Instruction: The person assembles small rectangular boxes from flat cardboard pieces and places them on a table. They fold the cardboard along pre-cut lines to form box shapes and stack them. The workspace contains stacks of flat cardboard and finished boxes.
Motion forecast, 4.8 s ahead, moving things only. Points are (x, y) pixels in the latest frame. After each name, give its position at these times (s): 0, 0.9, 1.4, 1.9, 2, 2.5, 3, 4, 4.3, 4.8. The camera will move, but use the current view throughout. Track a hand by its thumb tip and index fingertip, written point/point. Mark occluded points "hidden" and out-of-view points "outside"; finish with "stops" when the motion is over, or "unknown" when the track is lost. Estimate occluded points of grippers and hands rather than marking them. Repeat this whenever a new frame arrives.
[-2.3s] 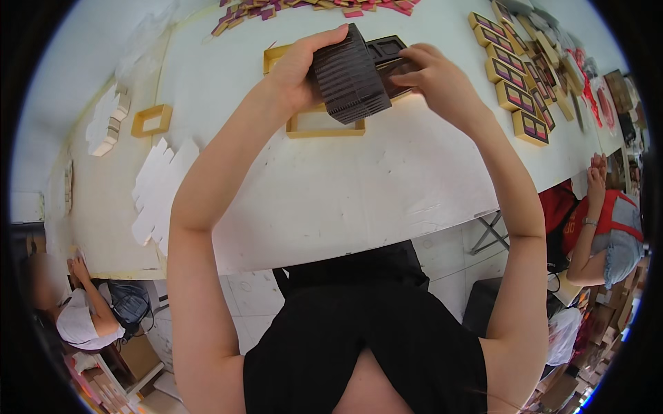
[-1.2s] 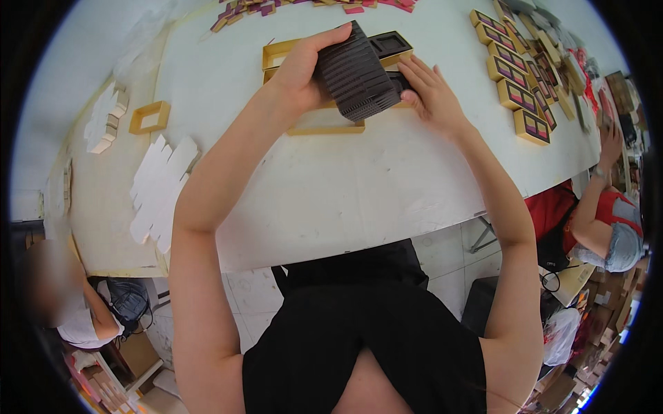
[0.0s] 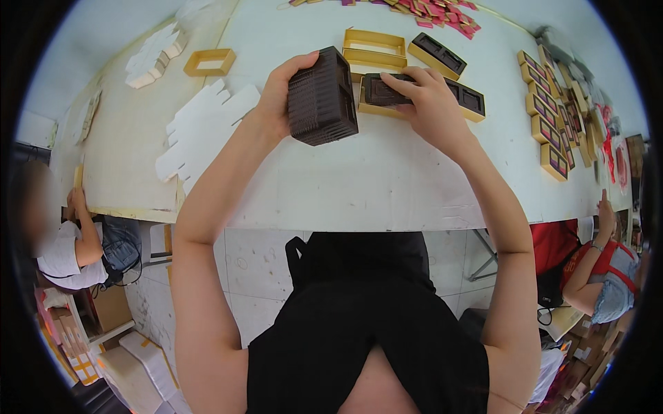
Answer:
stack of dark plastic trays: (322, 96) (323, 103) (327, 98) (327, 99) (327, 100) (327, 96) (287, 62) (323, 69) stops
dark plastic tray: (392, 89) (392, 93) (389, 87) (389, 93) (388, 94) (393, 103) stops
gold cardboard box: (374, 59) (374, 59) (374, 59) (374, 59) (374, 59) (374, 59) (374, 59) (374, 59) (374, 59) (378, 74)
dark plastic tray: hidden hidden hidden hidden hidden hidden (382, 45) (377, 68) stops
left hand: (310, 53)/(337, 70) (309, 60)/(337, 75) (320, 55)/(337, 67) (310, 56)/(337, 69) (316, 57)/(338, 69) (325, 54)/(330, 64) (265, 28)/(293, 37) (307, 29)/(320, 39) stops
right hand: (402, 106)/(384, 75) (405, 94)/(400, 70) (418, 83)/(422, 85) (413, 80)/(415, 83) (413, 81)/(413, 85) (379, 73)/(391, 54) (402, 45)/(387, 28) (390, 49)/(392, 47) (413, 65)/(394, 57) (410, 67)/(396, 54)

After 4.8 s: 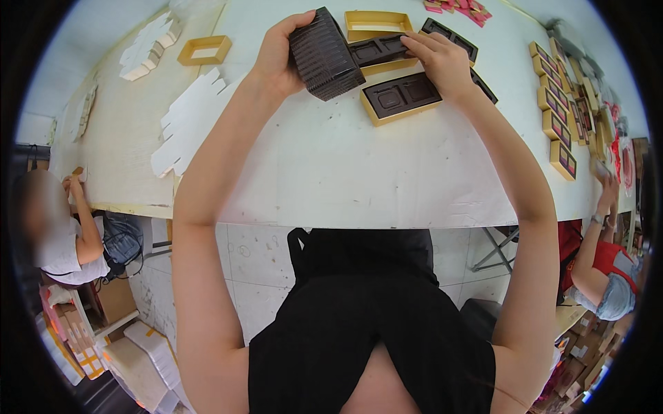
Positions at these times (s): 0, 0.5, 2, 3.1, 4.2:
stack of dark plastic trays: (325, 55) (326, 52) outside stops
gold box with dark tray: (455, 40) (455, 40) (455, 40) (446, 21) (444, 36)
gold cardboard box: (483, 89) (483, 89) (483, 89) (466, 42) (472, 47)
dark plastic tray: (484, 86) (484, 86) (484, 86) (469, 67) (476, 62)
gold cardboard box: (385, 60) (385, 61) (386, 65) (386, 65) (396, 72)
dark plastic tray: (381, 50) (382, 51) (386, 60) (386, 60) (396, 69)
gold cardboard box: (378, 24) (378, 24) (378, 24) (393, 16) (396, 18)
dark plastic tray: hidden hidden (380, 23) (388, 27) (395, 24)
left hand: (311, 13)/(326, 23) (313, 10)/(323, 20) (350, 26)/(358, 16) (373, 41)/(370, 17) (408, 93)/(403, 38)
right hand: (419, 52)/(404, 38) (419, 61)/(401, 54) (395, 21)/(397, 18) (446, 58)/(445, 27) (431, 67)/(421, 25)

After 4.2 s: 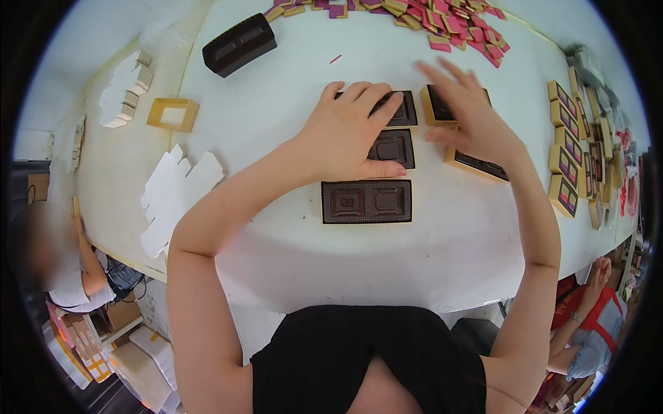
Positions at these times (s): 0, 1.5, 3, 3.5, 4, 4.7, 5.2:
gold box with dark tray: (448, 106) (402, 107) (406, 103) (414, 97) (485, 108) (505, 113) (505, 113)
gold cardboard box: (478, 164) (436, 155) stops
dark plastic tray: (481, 162) (438, 152) stops
gold cardboard box: (367, 202) (366, 220) stops
dark plastic tray: (367, 202) (366, 219) stops
gold cardboard box: (381, 150) (325, 170) (329, 171) (345, 164) (371, 147) (377, 118) (380, 118)
dark plastic tray: (381, 149) (326, 169) (329, 169) (346, 161) (364, 144) (377, 116) (380, 116)
gold cardboard box: (378, 110) (315, 113) (315, 113) (323, 105) (331, 97) (346, 81) (337, 79)
dark plastic tray: (378, 108) (315, 110) (315, 110) (323, 102) (330, 95) (345, 78) (336, 76)
purple and gold packet: hidden (429, 102) hidden (432, 99) (501, 110) (532, 120) (532, 120)
pink and gold packet: hidden hidden (387, 103) (398, 97) (478, 108) hidden hidden
purple and gold packet: hidden hidden hidden hidden hidden (378, 29) (377, 50)
left hand: (395, 172)/(396, 97) (404, 209)/(424, 162) (404, 205)/(405, 145) (380, 121)/(379, 83) (370, 155)/(370, 96) (374, 133)/(340, 59) (370, 134)/(357, 72)
right hand: (428, 130)/(421, 75) (434, 93)/(428, 89) (412, 129)/(401, 108) (443, 114)/(435, 73) (502, 124)/(492, 83) (403, 41)/(389, 31) (385, 71)/(368, 59)

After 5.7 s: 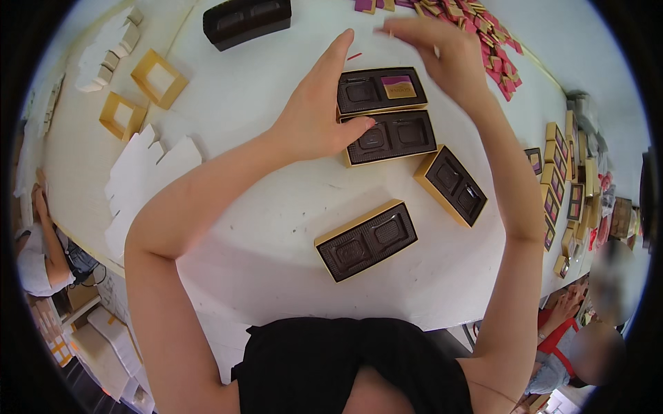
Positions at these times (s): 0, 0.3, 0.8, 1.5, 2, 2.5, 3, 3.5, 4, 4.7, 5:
gold cardboard box: (451, 187) (451, 187) (451, 187) (451, 187) (451, 187) (451, 187) (451, 187) (461, 194) (472, 200) (444, 154) (455, 155)
dark plastic tray: (456, 185) (456, 185) (456, 185) (456, 185) (456, 185) (456, 185) (462, 190) (469, 194) (475, 198) (440, 151) (450, 152)
gold cardboard box: (387, 139) (380, 146) (395, 143) (392, 142) (396, 143) (398, 142) (387, 146) (400, 142) (391, 102) stops
dark plastic tray: (387, 137) (380, 145) (396, 141) (393, 140) (396, 142) (398, 140) (387, 145) (401, 142) (393, 101) stops
gold cardboard box: (380, 92) (384, 94) (388, 98) (385, 96) (388, 95) (386, 95) (387, 90) (392, 93) (369, 61) stops
dark plastic tray: (380, 89) (384, 90) (388, 95) (385, 93) (388, 92) (386, 92) (388, 86) (392, 90) (370, 58) stops
purple and gold packet: (399, 87) (399, 87) (399, 87) (399, 87) (399, 87) (399, 87) (399, 87) (407, 85) (385, 52) stops
pink and gold packet: hidden (356, 86) (369, 94) stops
purple and gold packet: (411, 36) (411, 36) (411, 35) (415, 137) (417, 137) (417, 137) (420, 134) (424, 132) (413, 95) stops
pink and gold packet: hidden hidden hidden hidden hidden (465, 67) (395, 134) (379, 149) (371, 108) stops
pink and gold packet: hidden hidden hidden hidden hidden hidden hidden hidden (466, 69) (461, 119) (456, 149)
left hand: (366, 121)/(351, 36) (369, 122)/(362, 34) (370, 125)/(368, 38) (368, 122)/(371, 44) (371, 125)/(373, 49) (372, 124)/(372, 52) (373, 111)/(374, 52) (383, 125)/(398, 77) (395, 193)/(437, 175) (394, 244)/(418, 153) (394, 206)/(423, 146)
right hand: (407, 38)/(391, 24) (378, 131)/(360, 95) (417, 40)/(407, 24) (424, 156)/(418, 121) (465, 60)/(468, 38) (469, 61)/(461, 50) (405, 161)/(388, 141) (407, 166)/(391, 150) (457, 76)/(456, 61) (442, 172)/(440, 149) (429, 49)/(436, 35)

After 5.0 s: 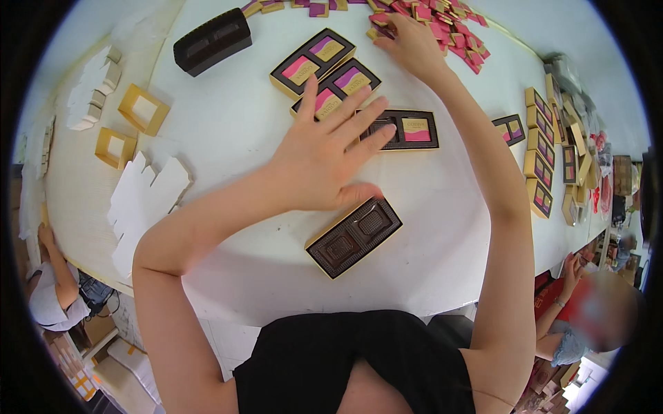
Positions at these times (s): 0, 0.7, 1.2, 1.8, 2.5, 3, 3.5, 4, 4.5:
gold cardboard box: (399, 129) (390, 121) (388, 117) (389, 119) (503, 175) (524, 176) stops
dark plastic tray: (399, 128) (391, 118) (390, 114) (391, 115) (504, 174) (517, 174) (527, 173) stops
gold cardboard box: (353, 235) (353, 235) (353, 235) (353, 235) (366, 210) (378, 139) (365, 123) (371, 123) (378, 122)
dark plastic tray: (354, 236) (354, 236) (354, 236) (354, 236) (371, 209) (379, 136) (364, 119) (370, 121) (377, 120)
gold cardboard box: (338, 90) (338, 90) (338, 90) (338, 90) (477, 151) (514, 151) stops
dark plastic tray: (338, 88) (338, 88) (338, 88) (338, 88) (482, 148) (517, 150) stops
gold cardboard box: (313, 62) (313, 62) (313, 62) (313, 62) (484, 99) (505, 104) stops
dark plastic tray: (313, 59) (313, 59) (313, 59) (313, 59) (486, 96) (508, 103) stops
pink and gold packet: (415, 129) (415, 129) (415, 129) (411, 107) hidden hidden hidden hidden hidden
pink and gold packet: hidden hidden hidden hidden hidden (473, 50) (443, 72) (386, 118) (397, 117)
left hand: (371, 194)/(387, 130) (362, 154)/(361, 104) (362, 151)/(363, 104) (356, 120)/(339, 50) (365, 257)/(402, 219) (352, 175)/(361, 130) (355, 158)/(369, 124) (357, 157)/(371, 112) (355, 159)/(352, 88)
right hand: (383, 37)/(387, 22) (403, 104)/(406, 101) (405, 140)/(386, 124) (380, 165)/(379, 122) (454, 139)/(451, 105) (467, 51)/(477, 44) (392, 106)/(391, 81) (401, 145)/(391, 110) (388, 30)/(380, 26)

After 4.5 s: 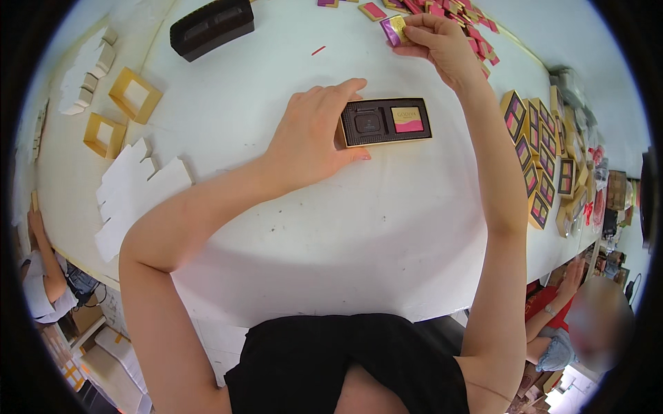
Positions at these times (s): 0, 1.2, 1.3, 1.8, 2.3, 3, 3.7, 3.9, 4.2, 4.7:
gold cardboard box: (386, 122) (473, 118) (494, 119) hidden hidden hidden hidden hidden hidden hidden
dark plastic tray: (386, 120) (479, 117) (499, 118) hidden hidden hidden hidden hidden hidden hidden
pile of pink and purple packets: (451, 19) (451, 19) (451, 19) outside (376, 6) (366, 30) (380, 29) (377, 28) (390, 38) (365, 31)
left hand: (359, 158)/(364, 84) (361, 156)/(361, 84) (358, 152)/(359, 84) (369, 161)/(370, 92) (371, 153)/(368, 86) outside (409, 147)/(441, 121) (421, 122)/(440, 74) (419, 134)/(439, 85) (503, 196)/(524, 164)
right hand: (404, 28)/(396, 22) (451, 143)/(476, 113) (479, 123)/(506, 106) (493, 11)/(488, 13) (433, 1)/(422, 10) outside (478, 109)/(478, 98) (449, 87)/(449, 71) (500, 204)/(538, 187) (518, 199)/(547, 196)

